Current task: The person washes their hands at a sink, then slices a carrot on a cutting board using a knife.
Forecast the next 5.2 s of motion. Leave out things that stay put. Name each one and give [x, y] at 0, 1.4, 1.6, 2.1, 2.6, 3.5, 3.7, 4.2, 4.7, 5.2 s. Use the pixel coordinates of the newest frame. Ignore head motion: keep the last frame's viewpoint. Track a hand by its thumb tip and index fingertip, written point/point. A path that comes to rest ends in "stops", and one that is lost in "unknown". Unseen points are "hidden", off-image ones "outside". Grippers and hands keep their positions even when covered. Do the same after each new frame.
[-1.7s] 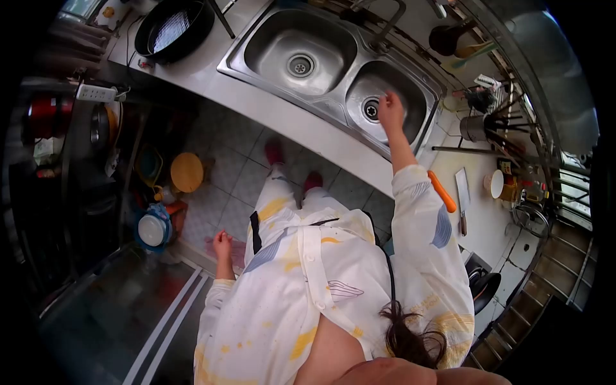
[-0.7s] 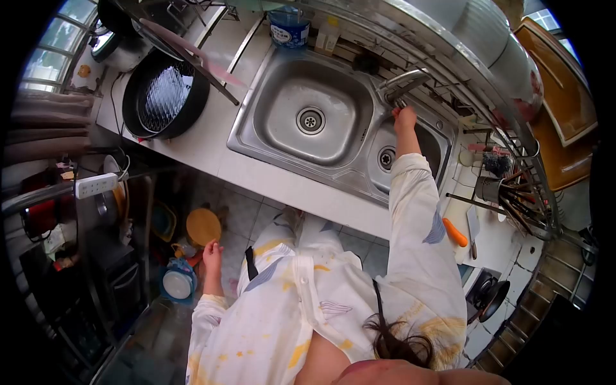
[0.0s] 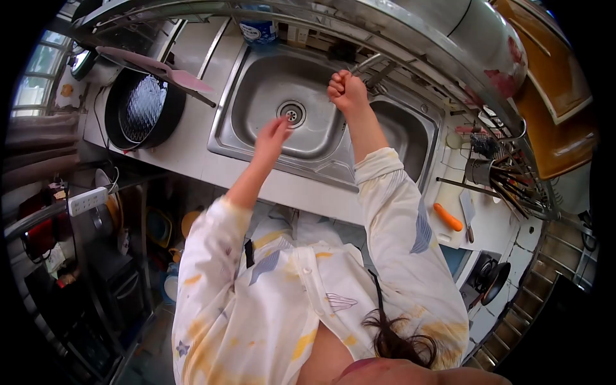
left hand: [286, 121]/[289, 118] [359, 76]/[358, 83] [339, 69]/[339, 90] [311, 110]/[307, 96] [320, 156]/[332, 142] [372, 204]/[373, 187] [403, 204]/[405, 190] [446, 225]/[454, 215] [460, 236]/[464, 230] [462, 234]/[465, 230]
right hand: [341, 78]/[340, 69] [380, 99]/[390, 89] [386, 89]/[387, 89] [370, 125]/[379, 115] [352, 171]/[363, 151] [365, 320]/[365, 319] [389, 314]/[391, 313] [465, 248]/[473, 239] [472, 231]/[477, 218] [469, 235]/[474, 223]

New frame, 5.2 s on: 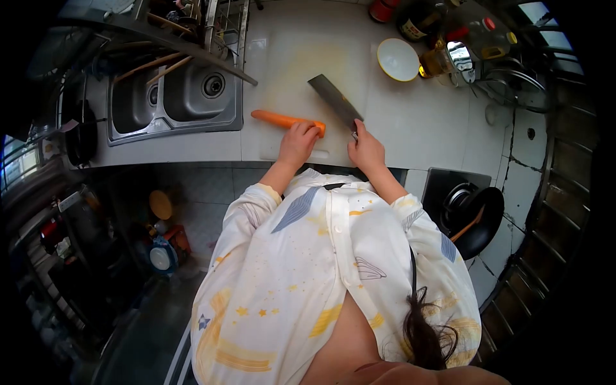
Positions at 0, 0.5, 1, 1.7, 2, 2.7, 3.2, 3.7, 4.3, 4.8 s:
cleaver with a brown handle: [342, 108] [333, 131] [335, 132] [332, 130] [328, 126] stops
right hand: [351, 141]/[357, 120] [353, 155]/[353, 147] [357, 159]/[359, 155] [355, 156]/[353, 149] [348, 150]/[347, 141] [353, 154]/[352, 147] stops

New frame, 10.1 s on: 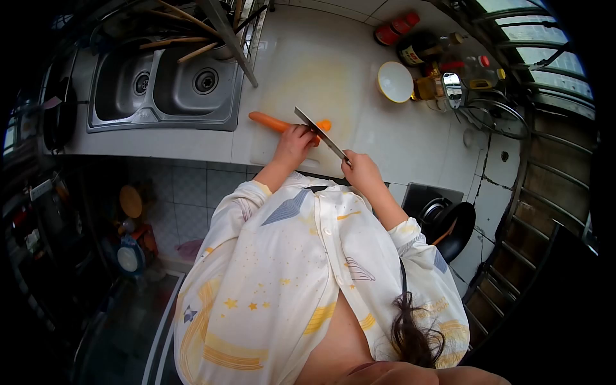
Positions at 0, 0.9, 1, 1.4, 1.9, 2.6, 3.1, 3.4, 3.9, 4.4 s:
cleaver with a brown handle: [324, 138] [324, 137] [325, 138] [313, 129] [324, 139] [309, 127] [324, 141] [318, 135] [320, 137] [316, 133]
right hand: [345, 163]/[344, 158] [344, 162]/[342, 159] [344, 165]/[345, 161] [332, 152]/[331, 149] [344, 164]/[344, 163] [326, 148]/[325, 144] [343, 164]/[346, 168] [336, 157]/[339, 161] [339, 160]/[341, 163] [333, 156]/[335, 159]

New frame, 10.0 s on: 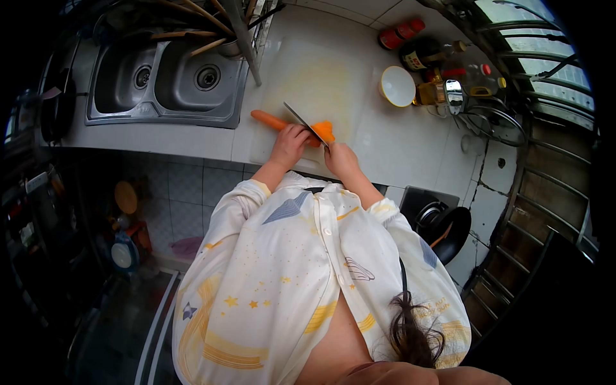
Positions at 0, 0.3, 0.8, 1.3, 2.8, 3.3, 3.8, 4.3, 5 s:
cleaver with a brown handle: [311, 129] [314, 133] [316, 135] [311, 130] [321, 139] [320, 138] [319, 136] [322, 142] [316, 133]
right hand: [327, 151]/[330, 153] [331, 154]/[333, 155] [333, 159]/[335, 161] [326, 149]/[328, 149] [338, 163]/[337, 162] unknown

